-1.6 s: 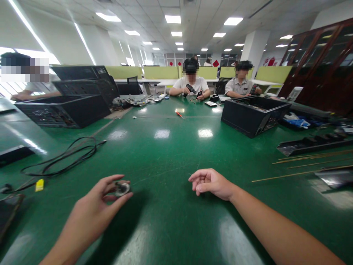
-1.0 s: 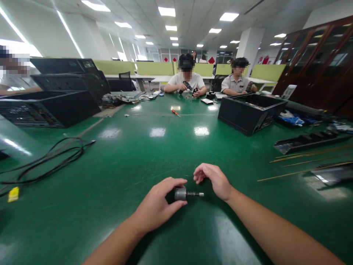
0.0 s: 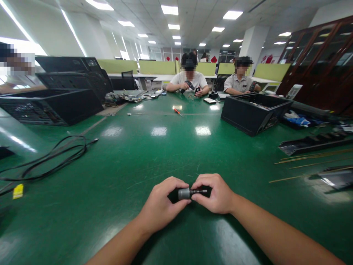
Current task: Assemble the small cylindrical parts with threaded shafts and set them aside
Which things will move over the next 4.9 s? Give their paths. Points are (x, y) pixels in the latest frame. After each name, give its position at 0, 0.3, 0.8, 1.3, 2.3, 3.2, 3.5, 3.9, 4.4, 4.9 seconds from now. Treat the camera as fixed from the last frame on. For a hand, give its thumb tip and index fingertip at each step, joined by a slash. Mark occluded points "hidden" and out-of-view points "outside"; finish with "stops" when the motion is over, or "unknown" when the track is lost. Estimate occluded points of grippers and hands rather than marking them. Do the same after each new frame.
metal cylindrical part with shaft: (185, 194) (185, 194) (185, 194) (185, 194) (183, 193) (182, 192) (181, 191) (181, 191) (179, 189) (179, 189)
small coil spring: (196, 191) (196, 191) (196, 192) (196, 192) (196, 191) (197, 189) (198, 188) (198, 188) (200, 186) (201, 185)
left hand: (188, 199)/(189, 190) (187, 200)/(188, 190) (187, 200)/(188, 190) (187, 200)/(188, 190) (186, 199)/(187, 189) (184, 197)/(185, 187) (183, 196)/(184, 187) (183, 196)/(184, 187) (182, 194)/(183, 185) (181, 193)/(182, 184)
right hand: (193, 199)/(192, 194) (193, 198)/(193, 195) (194, 198)/(193, 195) (194, 198)/(194, 195) (194, 197)/(196, 194) (195, 194)/(198, 192) (196, 193)/(198, 192) (196, 192)/(198, 192) (198, 191)/(199, 190) (199, 189)/(201, 189)

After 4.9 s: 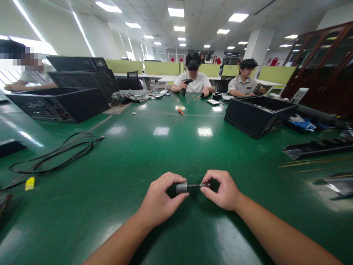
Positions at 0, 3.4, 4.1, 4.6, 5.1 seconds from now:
metal cylindrical part with shaft: (183, 188) (42, 240) (158, 207) (200, 196) (191, 189)
right hand: (202, 189)/(204, 189) (202, 201)/(192, 192) (201, 200)/(193, 192) (205, 172)/(203, 171) (210, 176)/(202, 174)

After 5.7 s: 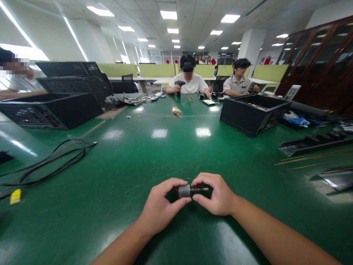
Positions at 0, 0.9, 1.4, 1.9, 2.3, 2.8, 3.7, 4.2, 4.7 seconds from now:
right hand: (196, 198)/(192, 190) (195, 196)/(195, 193) (195, 196)/(195, 193) (195, 195)/(195, 192) (194, 195)/(196, 192) (195, 193)/(197, 191) (196, 190)/(197, 189) stops

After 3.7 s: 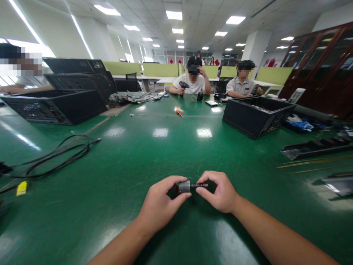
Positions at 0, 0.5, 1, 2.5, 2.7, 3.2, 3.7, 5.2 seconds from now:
metal cylindrical part with shaft: (185, 187) (185, 186) (184, 185) (183, 183) (183, 183) (183, 183) (177, 179) outside
small coil spring: (200, 185) (201, 184) (202, 183) (204, 181) (205, 181) (206, 180) (210, 178) (195, 208)
left hand: (187, 194)/(187, 181) (187, 192)/(186, 181) (186, 192)/(186, 180) (184, 190)/(184, 178) (184, 190)/(184, 178) (184, 190)/(184, 178) (181, 184)/(178, 174) (140, 248)/(137, 222)
right hand: (198, 189)/(199, 188) (199, 188)/(200, 188) (200, 188)/(201, 187) (203, 185)/(204, 185) (203, 185)/(204, 184) (204, 184)/(204, 184) (206, 180)/(208, 180) (196, 214)/(190, 210)

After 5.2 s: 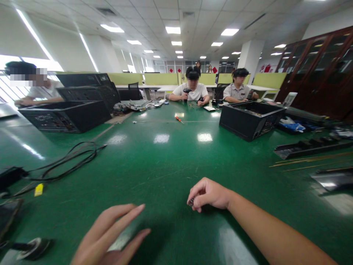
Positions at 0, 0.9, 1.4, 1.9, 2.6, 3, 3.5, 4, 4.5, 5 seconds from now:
metal cylindrical part with shaft: (34, 248) (34, 248) (96, 219) (129, 204) (188, 197) (183, 187) stops
small coil spring: (191, 202) hidden hidden hidden (198, 195) (192, 185) stops
right hand: (191, 206)/(188, 204) (192, 199)/(185, 197) (193, 200)/(185, 197) (195, 196)/(188, 187) (200, 176)/(197, 182) (192, 194)/(189, 183) (192, 191)/(190, 184) (190, 192)/(191, 191) stops

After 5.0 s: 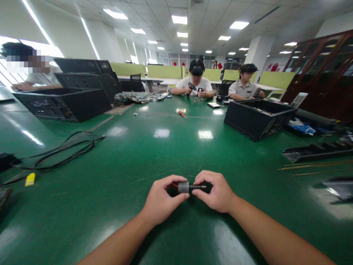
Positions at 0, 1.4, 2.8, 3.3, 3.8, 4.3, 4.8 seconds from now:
metal cylindrical part with shaft: (185, 187) (183, 187) (181, 186) (180, 184) (168, 176) (127, 196) (32, 245)
small coil spring: (196, 187) (198, 187) (203, 184) (206, 181) (208, 172) (204, 188) (198, 208)
left hand: (187, 194)/(187, 183) (185, 195)/(185, 183) (185, 193)/(184, 181) (184, 191)/(182, 180) (173, 182)/(169, 171) unknown
right hand: (194, 192)/(197, 190) (198, 192)/(199, 189) (201, 189)/(202, 188) (203, 184)/(205, 184) (209, 170)/(210, 175) (204, 176)/(206, 178) (200, 217)/(193, 209)

